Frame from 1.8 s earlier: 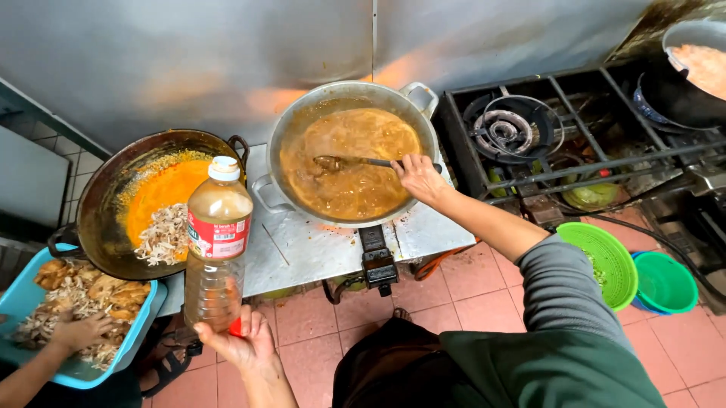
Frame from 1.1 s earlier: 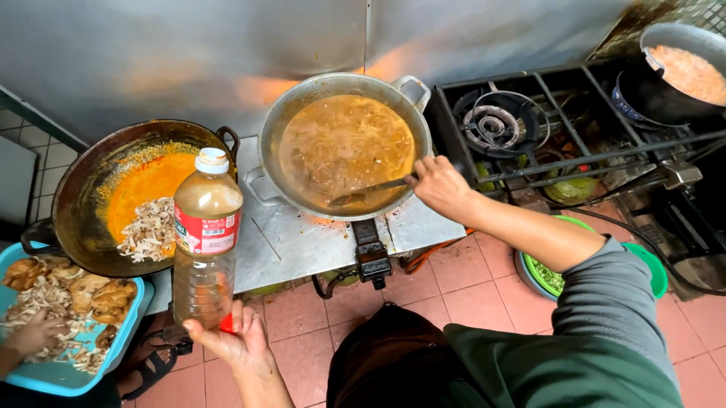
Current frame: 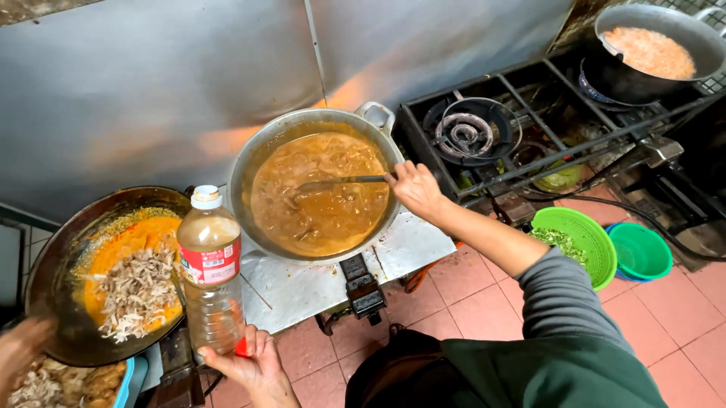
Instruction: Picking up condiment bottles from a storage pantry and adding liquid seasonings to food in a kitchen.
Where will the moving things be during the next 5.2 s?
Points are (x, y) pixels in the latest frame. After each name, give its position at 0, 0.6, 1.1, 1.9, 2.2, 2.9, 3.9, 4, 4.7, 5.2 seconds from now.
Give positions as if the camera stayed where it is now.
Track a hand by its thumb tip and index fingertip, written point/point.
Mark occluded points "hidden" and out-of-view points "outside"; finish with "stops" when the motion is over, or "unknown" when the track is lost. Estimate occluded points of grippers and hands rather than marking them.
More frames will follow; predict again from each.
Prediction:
clear plastic bottle with red label: (211, 278) (365, 207) (635, 326) outside outside outside outside outside outside outside
small red bottle cap: (242, 347) (343, 268) (483, 329) outside outside outside outside outside hidden hidden
metal cooking spatula with black handle: (338, 182) (398, 212) (398, 212) hidden hidden hidden hidden hidden hidden hidden
left hand: (200, 352)/(214, 310) (322, 243)/(347, 233) (486, 303)/(494, 316) outside outside outside outside outside outside outside
right hand: (397, 185)/(391, 175) (413, 235)/(423, 206) (612, 330)/(652, 319) outside outside outside outside outside outside outside

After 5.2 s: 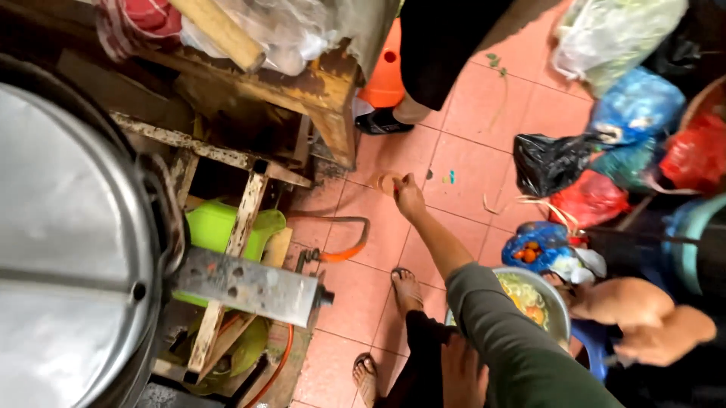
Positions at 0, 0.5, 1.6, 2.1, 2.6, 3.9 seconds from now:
left hand: (482, 366)/(469, 344) (472, 335)/(461, 320) outside outside outside outside
right hand: (396, 189)/(394, 178) (370, 156)/(368, 150) (419, 361)/(413, 356) outside outside outside

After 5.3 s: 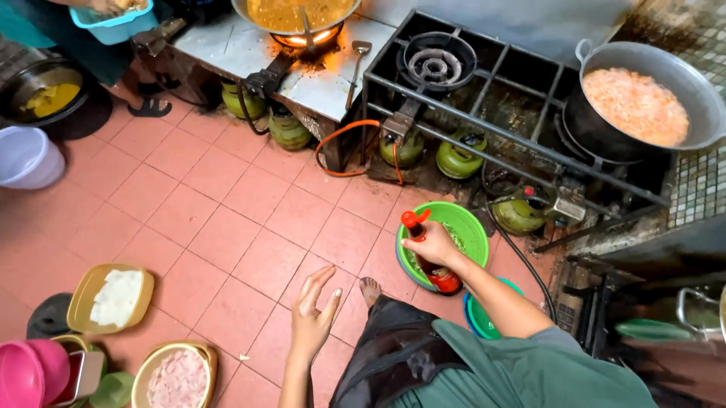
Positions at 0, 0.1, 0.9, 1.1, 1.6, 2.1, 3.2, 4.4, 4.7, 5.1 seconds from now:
brown sauce bottle with red flip cap and red label: (431, 260) (410, 224) (305, 121) (382, 129) (564, 407) outside outside outside stops
left hand: (339, 290)/(332, 268) (318, 252)/(311, 232) (289, 173)/(285, 122) (313, 179)/(319, 127) (413, 315)/(457, 278) outside outside outside outside outside
right hand: (402, 239)/(412, 239) (383, 207)/(392, 202) (310, 99)/(317, 99) (402, 128)/(409, 123) outside outside outside outside outside outside

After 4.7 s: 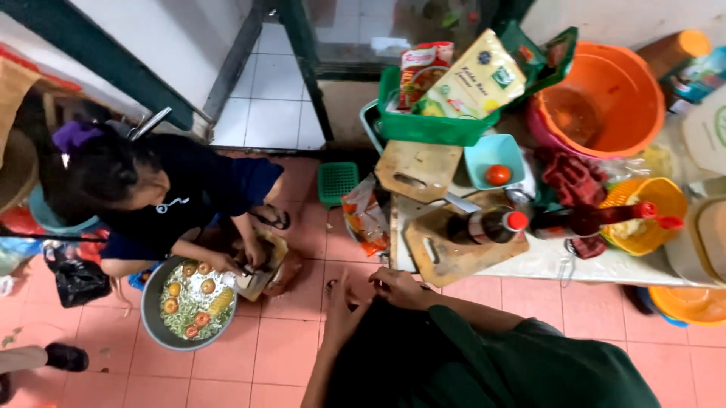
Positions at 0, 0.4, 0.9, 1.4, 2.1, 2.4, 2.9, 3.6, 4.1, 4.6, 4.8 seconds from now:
left hand: (370, 301)/(346, 268) (308, 275)/(286, 246) (278, 174)/(256, 145) (268, 104)/(253, 72) outside outside outside outside outside outside outside
right hand: (375, 287)/(370, 279) (309, 271)/(308, 267) (274, 146)/(279, 142) (276, 98)/(278, 94) (272, 34)/(276, 36) outside outside outside outside outside outside

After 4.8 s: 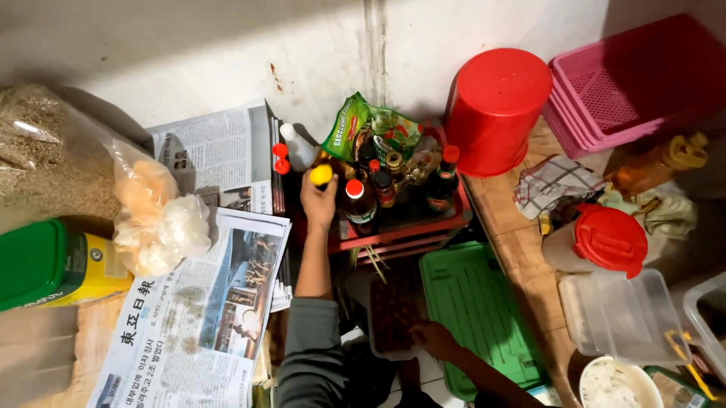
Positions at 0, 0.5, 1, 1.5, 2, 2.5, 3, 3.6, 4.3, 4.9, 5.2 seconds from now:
sauce bottle with yellow cap: (321, 190) (310, 235) (278, 300) (159, 382) outside outside outside outside outside outside outside
dark sauce bottle with red flip cap and green label: (288, 188) (288, 188) (288, 188) (297, 188) (308, 198) (309, 212) (308, 191) (300, 194) (341, 236) outside outside
left hand: (333, 176)/(322, 171) (318, 206)/(314, 214) (203, 318)/(204, 326) outside outside outside outside outside outside outside outside
right hand: (414, 335)/(413, 332) (413, 300)/(410, 295) (364, 270)/(358, 258) (279, 185)/(293, 156) (284, 171)/(296, 166) (286, 181)/(298, 180) (286, 173)/(307, 146) (300, 216)/(319, 183) (350, 188)/(361, 188) outside outside

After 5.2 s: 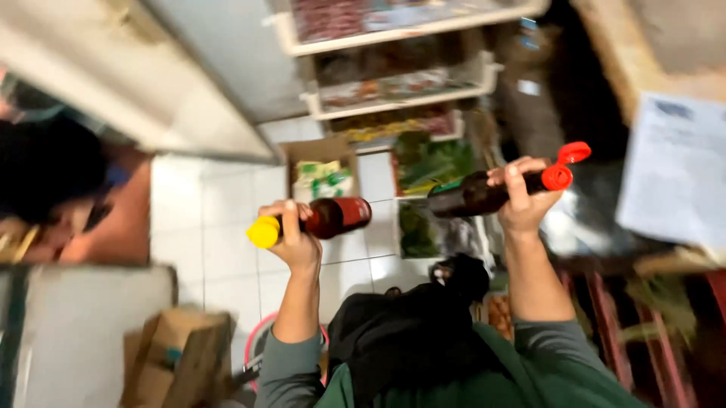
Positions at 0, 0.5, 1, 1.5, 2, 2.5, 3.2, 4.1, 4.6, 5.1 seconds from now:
sauce bottle with yellow cap: (321, 219) (124, 221) (139, 260) (30, 264) outside outside outside outside outside outside
dark sauce bottle with red flip cap and green label: (488, 193) (360, 170) (246, 170) (61, 187) outside outside outside outside outside outside
left hand: (289, 203)/(285, 213) (45, 219)/(66, 227) (99, 260)/(103, 266) (20, 251)/(26, 256) outside outside outside outside outside outside
right hand: (514, 168)/(521, 173) (356, 136)/(363, 139) (220, 161)/(229, 160) (39, 187)/(48, 184) outside outside outside outside outside outside

